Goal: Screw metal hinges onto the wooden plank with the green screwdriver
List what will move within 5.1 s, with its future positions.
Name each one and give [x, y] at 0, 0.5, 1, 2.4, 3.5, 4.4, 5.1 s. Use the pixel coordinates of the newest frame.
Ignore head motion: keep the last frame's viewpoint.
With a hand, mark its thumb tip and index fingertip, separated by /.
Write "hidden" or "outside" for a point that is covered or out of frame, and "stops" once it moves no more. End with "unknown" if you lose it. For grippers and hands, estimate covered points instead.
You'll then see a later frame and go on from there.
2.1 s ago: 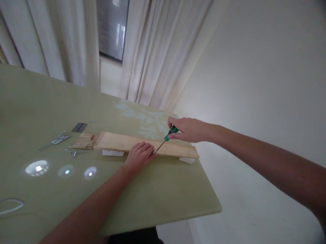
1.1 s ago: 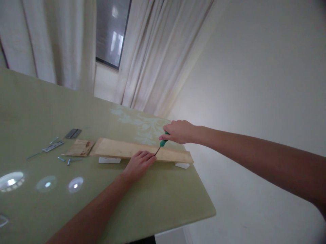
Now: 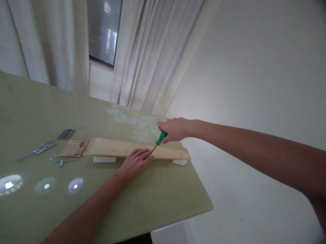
left hand: [144, 160]/[153, 157] [145, 159]/[148, 159] [147, 158]/[146, 160] [146, 158]/[147, 160] [146, 158]/[146, 160] [146, 158]/[146, 160] [156, 151]/[153, 152]
right hand: [159, 143]/[162, 133] [158, 139]/[164, 133] [157, 140]/[162, 133] [160, 139]/[164, 132] [158, 140]/[161, 132] [155, 142]/[157, 133] [158, 129]/[160, 131]

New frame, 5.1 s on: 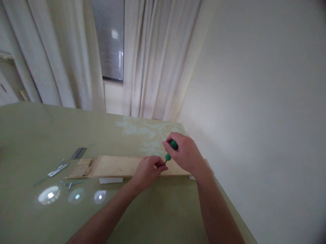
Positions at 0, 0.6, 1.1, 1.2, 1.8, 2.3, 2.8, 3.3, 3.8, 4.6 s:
green-handled screwdriver: [169, 156] [169, 148] [169, 150] [171, 154] [168, 149] [168, 148] [166, 147] [166, 154] [169, 151] [166, 150]
left hand: [166, 167]/[163, 169] [164, 167]/[162, 169] [164, 170]/[161, 174] [164, 171]/[162, 175] [164, 172]/[165, 174] [164, 170]/[165, 174] [164, 170]/[165, 173] [164, 171]/[165, 175] [165, 171]/[166, 173] [155, 151]/[160, 171]
right hand: [164, 142]/[166, 144] [163, 153]/[168, 147] [164, 153]/[160, 145] [165, 154]/[158, 147] [162, 147]/[167, 146] [161, 146]/[166, 144] [158, 148]/[163, 144] [162, 158]/[161, 151] [169, 152]/[164, 148] [165, 151]/[160, 144]

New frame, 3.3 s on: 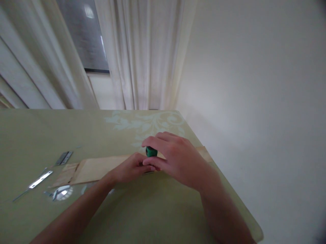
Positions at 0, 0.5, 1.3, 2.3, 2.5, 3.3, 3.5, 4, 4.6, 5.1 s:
green-handled screwdriver: [151, 153] [155, 149] [149, 148] [144, 149] [143, 149] [149, 143] [172, 141] [174, 176] [165, 191] [164, 191]
left hand: [156, 169]/[158, 172] [157, 168]/[160, 170] [143, 148]/[152, 169] [144, 150]/[148, 170] [143, 150]/[147, 171] [139, 147]/[149, 172] [143, 145]/[152, 163] [140, 175]/[146, 162] [140, 176]/[148, 169] [146, 173]/[148, 171]
right hand: [146, 159]/[145, 149] [155, 149]/[148, 146] [149, 149]/[142, 142] [140, 152]/[130, 138] [142, 151]/[132, 147] [144, 140]/[148, 127] [168, 128]/[181, 123] [179, 157]/[183, 160] [170, 173]/[171, 176] [169, 171]/[170, 175]

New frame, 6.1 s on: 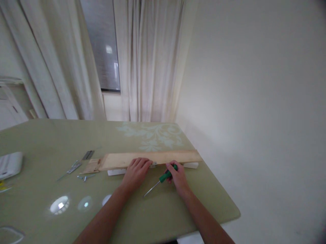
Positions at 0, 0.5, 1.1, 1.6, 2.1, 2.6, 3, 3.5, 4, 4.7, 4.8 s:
green-handled screwdriver: [163, 178] [163, 179] [163, 181] [162, 181] [174, 151] [174, 153] [172, 149] [163, 143] [161, 144] [156, 144] [156, 144]
left hand: [148, 166]/[152, 163] [149, 168]/[154, 165] [152, 166]/[152, 161] [149, 162]/[151, 155] [148, 167]/[150, 164] [153, 170]/[155, 164] [152, 168]/[155, 165] [149, 166]/[152, 163] [149, 167]/[152, 163] [148, 167]/[149, 159] [148, 167]/[149, 159]
right hand: [166, 162]/[168, 168] [166, 162]/[168, 169] [165, 163]/[167, 170] [165, 164]/[167, 171] [182, 137]/[182, 142] [183, 141]/[183, 145] [178, 136]/[178, 140] [162, 130]/[165, 134] [158, 133]/[161, 136] [158, 142]/[150, 136] [157, 141]/[151, 138]

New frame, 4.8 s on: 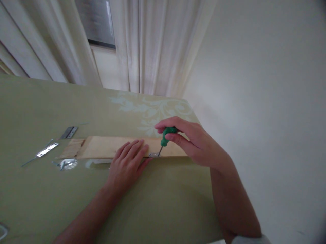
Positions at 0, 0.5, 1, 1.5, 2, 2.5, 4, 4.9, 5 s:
green-handled screwdriver: [165, 140] [165, 140] [156, 139] [157, 138] [151, 141] [150, 143] [198, 185] [189, 187] [189, 186]
left hand: [148, 158]/[149, 147] [148, 157]/[149, 147] [149, 157]/[149, 147] [149, 157]/[149, 147] [149, 157]/[149, 148] [150, 156]/[149, 147] [150, 159]/[152, 155] [146, 159]/[150, 156] [146, 159]/[149, 154]
right hand: [168, 134]/[155, 127] [164, 131]/[159, 125] [157, 130]/[150, 120] [159, 128]/[153, 118] [155, 140]/[142, 122] [157, 135]/[152, 121] [214, 197]/[208, 182] [205, 195]/[198, 184] [205, 194]/[198, 184]

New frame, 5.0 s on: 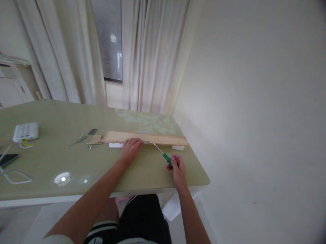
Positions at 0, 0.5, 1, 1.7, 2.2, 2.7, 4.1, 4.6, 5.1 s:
green-handled screwdriver: [166, 157] [165, 156] [161, 147] stops
right hand: [173, 157]/[172, 158] [172, 156]/[171, 157] [167, 147]/[166, 149] [171, 148]/[170, 150] stops

